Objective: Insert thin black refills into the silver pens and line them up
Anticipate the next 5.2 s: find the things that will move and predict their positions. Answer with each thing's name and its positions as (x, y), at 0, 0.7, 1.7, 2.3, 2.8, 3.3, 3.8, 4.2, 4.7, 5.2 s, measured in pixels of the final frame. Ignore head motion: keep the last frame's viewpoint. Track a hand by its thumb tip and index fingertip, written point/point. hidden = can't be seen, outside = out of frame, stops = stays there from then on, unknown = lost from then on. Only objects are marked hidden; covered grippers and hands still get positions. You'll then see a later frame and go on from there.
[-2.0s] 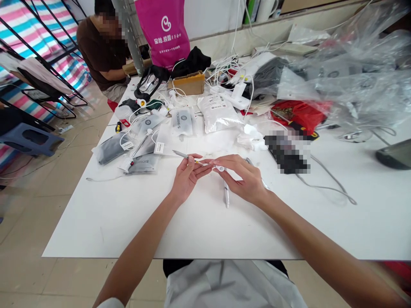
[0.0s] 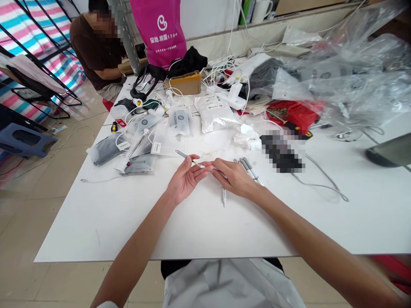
silver pen with grey grip: (194, 161) (199, 165) (205, 169) (206, 170) (207, 169) (206, 165) stops
left hand: (190, 155)/(197, 159) (196, 159)/(204, 162) (209, 170)/(214, 159) (207, 168)/(214, 157) (206, 166)/(205, 166) (205, 166)/(207, 165) (203, 165)/(206, 163) (202, 164)/(204, 162) (200, 163)/(203, 161) (198, 161)/(200, 160)
right hand: (212, 171)/(211, 172) (211, 171)/(207, 172) (207, 175)/(204, 174) (207, 175)/(202, 172) (207, 173)/(208, 173) (208, 171)/(208, 171) (208, 169)/(210, 173) (207, 169)/(209, 172) (208, 167)/(210, 170) (210, 164)/(213, 174)

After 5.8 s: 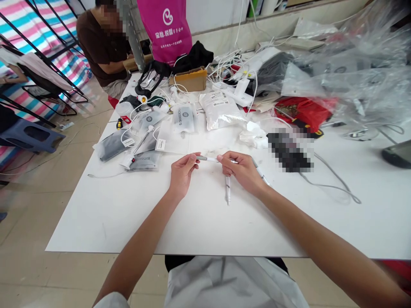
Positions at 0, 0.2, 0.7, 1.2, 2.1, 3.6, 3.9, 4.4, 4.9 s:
silver pen with grey grip: (215, 160) (221, 155) (259, 154) (260, 154) (190, 181) (195, 190) stops
silver pen with grey grip: (228, 187) (228, 187) (228, 187) (228, 187) (228, 187) (270, 154) (271, 155) (226, 172) (219, 171)
left hand: (195, 153)/(199, 155) (202, 158)/(204, 152) (189, 149)/(200, 152) (193, 152)/(203, 156) (191, 150)/(192, 149) (200, 170)/(212, 162) (209, 168)/(213, 162) (224, 179)/(224, 172) (210, 169)/(209, 175)
right hand: (218, 156)/(224, 166) (226, 147)/(230, 155) (270, 130)/(271, 148) (274, 128)/(273, 148) (216, 194)/(215, 174) (292, 134)/(281, 159) (295, 133)/(280, 160) (246, 154)/(234, 168) (224, 174)/(223, 174)

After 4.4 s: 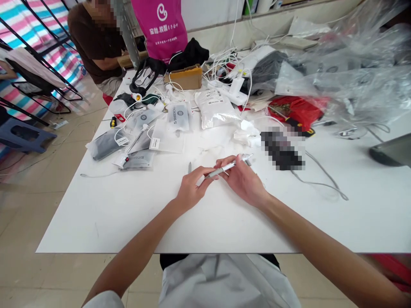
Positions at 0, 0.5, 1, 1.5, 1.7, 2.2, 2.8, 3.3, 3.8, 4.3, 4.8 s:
silver pen with grey grip: (217, 172) (212, 172) (214, 167) (217, 170) (215, 169) (212, 172) (208, 168) (202, 162) stops
left hand: (216, 179)/(217, 172) (203, 169)/(202, 176) (208, 169)/(201, 156) (215, 172)/(209, 165) (216, 171)/(214, 168) (213, 170)/(210, 170) (203, 162)/(197, 167) (193, 155)/(194, 160) (198, 157)/(197, 162) (195, 155)/(194, 159) (198, 157)/(198, 160)
right hand: (237, 154)/(226, 168) (217, 174)/(216, 175) (221, 172)/(214, 169) (219, 175)/(220, 171) (220, 175)/(214, 170) (217, 174)/(217, 174) (219, 175)/(219, 172) (225, 169)/(218, 169) stops

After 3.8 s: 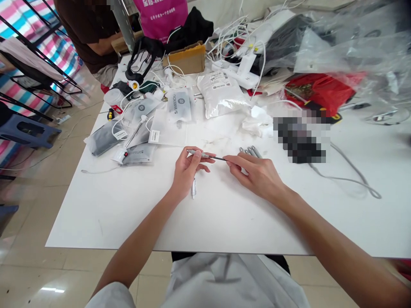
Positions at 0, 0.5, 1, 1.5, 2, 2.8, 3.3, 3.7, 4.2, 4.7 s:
silver-white pen barrel: (238, 165) (239, 165) (238, 166) (236, 165) (239, 156) (232, 151) (236, 149) (241, 144) (246, 139) (233, 161)
right hand: (233, 164)/(224, 163) (235, 162)/(227, 161) (232, 164)/(225, 162) (229, 166)/(227, 162) (229, 161)/(229, 155) (228, 160)/(228, 146) (233, 159)/(234, 143) (235, 153)/(241, 139) (245, 138)/(248, 132) (217, 162)/(222, 164)

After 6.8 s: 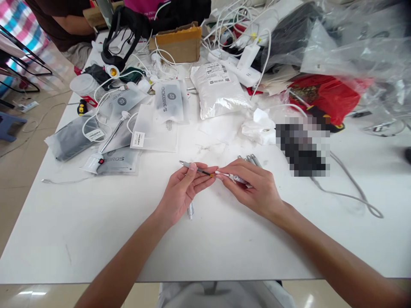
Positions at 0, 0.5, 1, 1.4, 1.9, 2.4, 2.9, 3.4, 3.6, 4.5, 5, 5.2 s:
silver-white pen barrel: (243, 181) (247, 173) (239, 180) (245, 176) (244, 186) (244, 190) (251, 190) (248, 187) (247, 188) (246, 187) (263, 167) (253, 160)
small white plastic tube: (223, 174) (234, 165) (222, 170) (224, 165) (228, 180) (223, 179) (231, 182) (227, 180) (226, 182) (224, 180) (219, 172) (217, 171)
left hand: (198, 162)/(208, 168) (193, 161)/(203, 166) (196, 161)/(206, 166) (193, 160)/(201, 165) (201, 167)/(208, 170) (200, 166)/(206, 170) (200, 167)/(209, 173) (198, 166)/(206, 171) (197, 166)/(205, 170) (196, 165)/(203, 170) (193, 163)/(199, 168) (191, 163)/(197, 166)
right hand: (223, 177)/(217, 174) (229, 169)/(227, 169) (226, 174)/(214, 164) (225, 169)/(221, 168) (224, 183)/(223, 178) (225, 185)/(220, 184) (227, 184)/(224, 181) (225, 184)/(221, 178) (224, 184)/(219, 179) (223, 183)/(218, 176) (252, 169)/(248, 151) (256, 150)/(246, 144)

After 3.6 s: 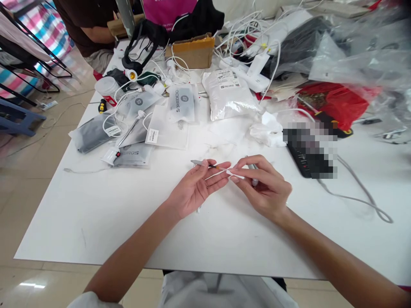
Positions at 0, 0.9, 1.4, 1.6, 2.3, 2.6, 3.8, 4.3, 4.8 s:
silver-white pen barrel: (255, 181) (254, 179) (272, 162) (261, 155) (265, 158) (264, 164) (263, 168) (258, 159) (260, 161)
small white plastic tube: (235, 175) (233, 173) (228, 167) (227, 166) (234, 174) (239, 178) (238, 183) (235, 179) (238, 182)
right hand: (233, 178)/(230, 171) (232, 177)/(228, 168) (261, 163)/(257, 147) (264, 146)/(255, 141) (264, 159)/(266, 156) (262, 166)/(263, 161) (255, 172)/(255, 161) (248, 159)/(247, 150) (253, 166)/(256, 150)

